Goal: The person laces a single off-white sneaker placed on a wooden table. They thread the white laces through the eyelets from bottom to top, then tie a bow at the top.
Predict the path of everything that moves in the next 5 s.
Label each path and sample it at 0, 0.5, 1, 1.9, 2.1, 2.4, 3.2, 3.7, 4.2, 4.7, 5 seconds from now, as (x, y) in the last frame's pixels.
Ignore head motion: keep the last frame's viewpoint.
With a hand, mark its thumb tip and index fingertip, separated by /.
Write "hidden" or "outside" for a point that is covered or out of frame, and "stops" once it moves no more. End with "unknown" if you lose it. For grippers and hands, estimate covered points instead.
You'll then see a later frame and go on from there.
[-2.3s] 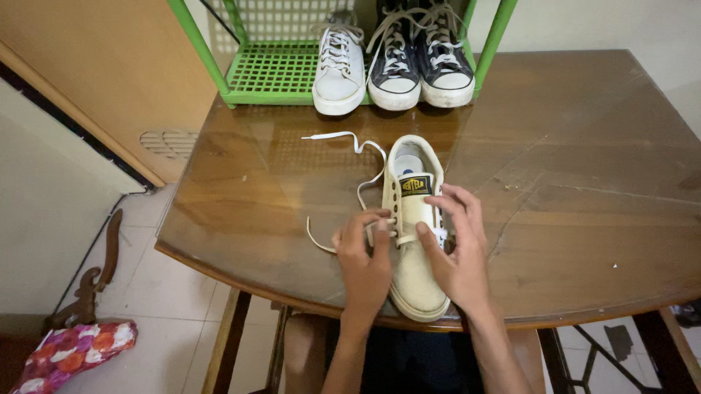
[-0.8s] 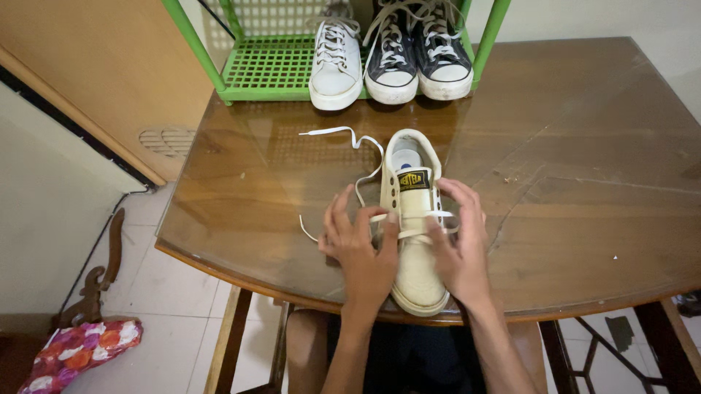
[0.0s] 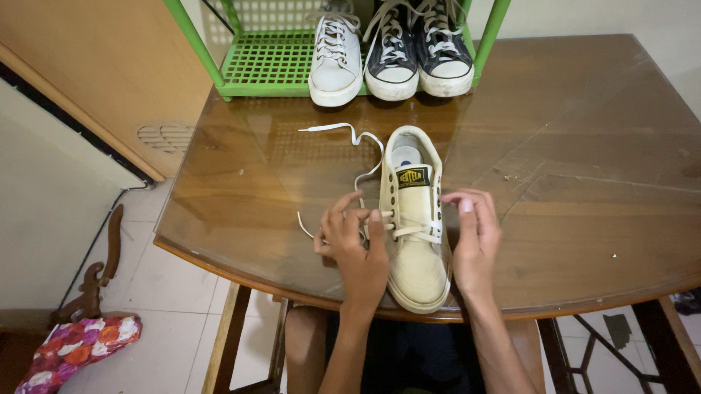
left hand: (377, 216)/(376, 221) (371, 214)/(377, 214) (369, 214)/(374, 215) (370, 214)/(376, 215) (371, 213)/(377, 214) (373, 214)/(378, 213) (374, 214)/(377, 213) (380, 221)/(377, 221) (377, 215)/(380, 217) (389, 229)/(384, 230) (388, 230)/(384, 230)
right hand: (466, 202)/(446, 201) (445, 213)/(430, 203) (444, 228)/(442, 216) (438, 236)/(438, 220) (437, 235)/(435, 225) (438, 229)/(440, 219) (439, 228)/(440, 211) (453, 226)/(439, 212) (447, 230)/(438, 213) (438, 236)/(441, 226) (439, 233)/(443, 221)

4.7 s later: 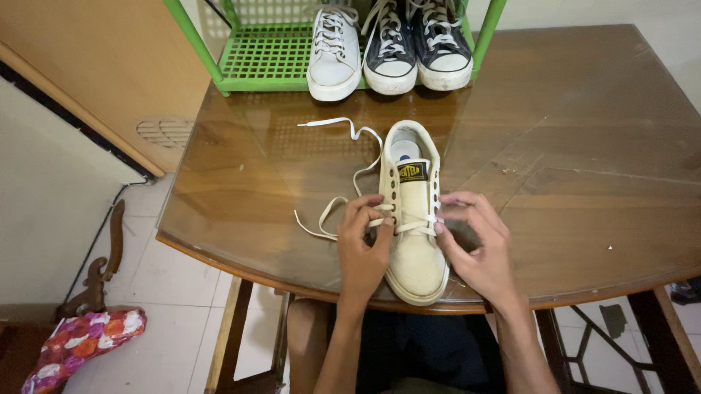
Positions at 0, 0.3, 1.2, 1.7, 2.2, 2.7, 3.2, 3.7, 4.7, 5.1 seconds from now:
white shoelace: (384, 209) (384, 209) (381, 208) (362, 188) (359, 177) (366, 190) (369, 182) (341, 231) (338, 220) (342, 228)
left hand: (389, 220)/(384, 221) (389, 221)/(384, 222) (372, 209)/(369, 210) (292, 118)/(284, 143) (291, 100)/(296, 95) (347, 198)/(359, 187) (360, 171)/(357, 159) (301, 279)/(306, 271) (309, 193)/(318, 182) (311, 204)/(320, 193)
right hand: (439, 227)/(441, 216) (440, 223)/(443, 212) (432, 227)/(439, 199) stops

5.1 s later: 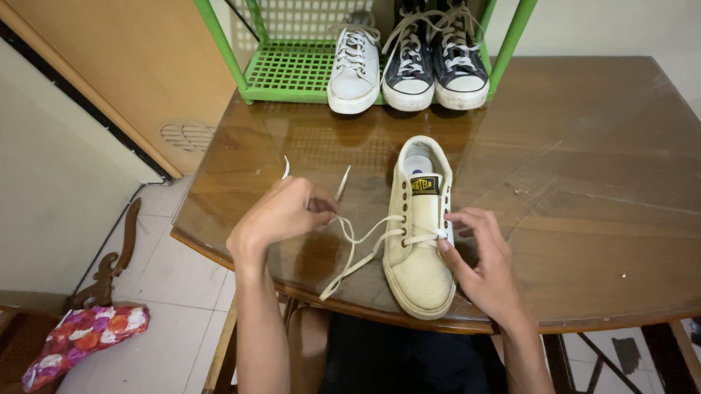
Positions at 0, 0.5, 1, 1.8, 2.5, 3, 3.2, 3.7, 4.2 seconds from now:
white shoelace: (355, 241) (349, 226) (381, 236) (390, 234) (358, 228) (366, 224) (367, 225) (368, 224) (433, 229)
left hand: (327, 215)/(336, 205) (321, 207)/(324, 198) (346, 160)/(350, 151) (390, 215)/(395, 198) (436, 230)/(434, 221) (446, 237)/(449, 215) (447, 238)/(449, 213) (447, 233)/(440, 222) (444, 237)/(447, 209)
right hand: (442, 243)/(449, 217) (439, 243)/(447, 216) (443, 243)/(449, 216) (450, 237)/(453, 217) (462, 223)/(458, 220) (463, 222)/(457, 218) (461, 221)/(457, 219) (462, 221)/(458, 220) (464, 230)/(459, 226)

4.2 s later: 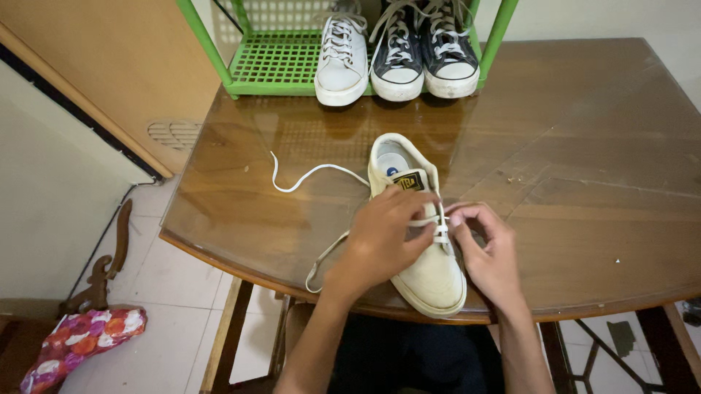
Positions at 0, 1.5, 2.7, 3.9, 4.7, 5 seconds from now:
white shoelace: (422, 222) (454, 223) (427, 239) (400, 235) (439, 232) (436, 229)
left hand: (432, 230)/(435, 202) (461, 283)/(480, 201) (389, 264)/(394, 253) (371, 257)/(373, 257) (427, 227)/(422, 219) (428, 224)/(423, 218)
right hand: (453, 222)/(448, 217) (401, 253)/(411, 242) (516, 220)/(505, 213) (451, 219)/(450, 212) (475, 219)/(476, 209) (447, 220)/(455, 226)

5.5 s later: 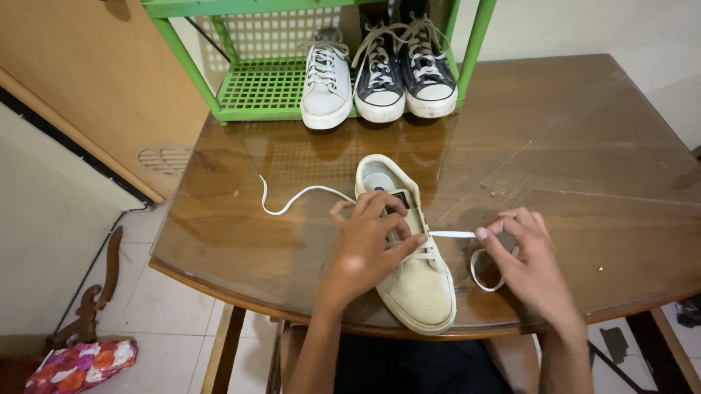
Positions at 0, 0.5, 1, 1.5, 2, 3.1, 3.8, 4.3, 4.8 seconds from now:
white shoelace: (429, 235) (419, 251) (434, 238) (430, 256) (426, 244) (408, 252) stops
left hand: (423, 244)/(403, 245) (404, 260)/(391, 262) (417, 260)/(409, 261) (421, 249)/(422, 246) (400, 248)/(413, 249) (427, 259)/(401, 210) (438, 271)/(404, 216) (412, 255)/(382, 220) (362, 244)/(364, 235)
right hand: (481, 233)/(485, 234) (432, 235)/(438, 232) (504, 241)/(512, 240) (440, 237)/(440, 232) (484, 234)/(488, 234) (439, 238)/(438, 238) (440, 236)/(442, 239) (525, 241)/(536, 232) (507, 254)/(513, 249)

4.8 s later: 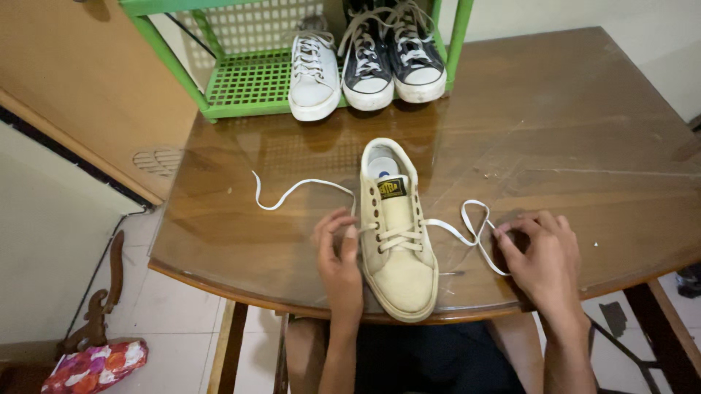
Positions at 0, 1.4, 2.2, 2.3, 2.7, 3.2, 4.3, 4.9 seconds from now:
white shoelace: (400, 235) (376, 223) (373, 227) (374, 230) (377, 220) (366, 213) (389, 233) (391, 231)
left hand: (353, 231)/(355, 221) (368, 221)/(359, 216) (367, 221)/(358, 212) (359, 222)/(362, 214) (361, 215)/(361, 212) (284, 199)/(283, 196) (291, 209)/(292, 213) (361, 217)/(354, 211)
right hand: (500, 234)/(506, 228) (384, 216)/(384, 208) (378, 223)/(376, 210) (377, 225)/(376, 209) (376, 219)/(375, 192) (412, 218)/(406, 195) (436, 227)/(441, 238) (462, 225)/(451, 224)

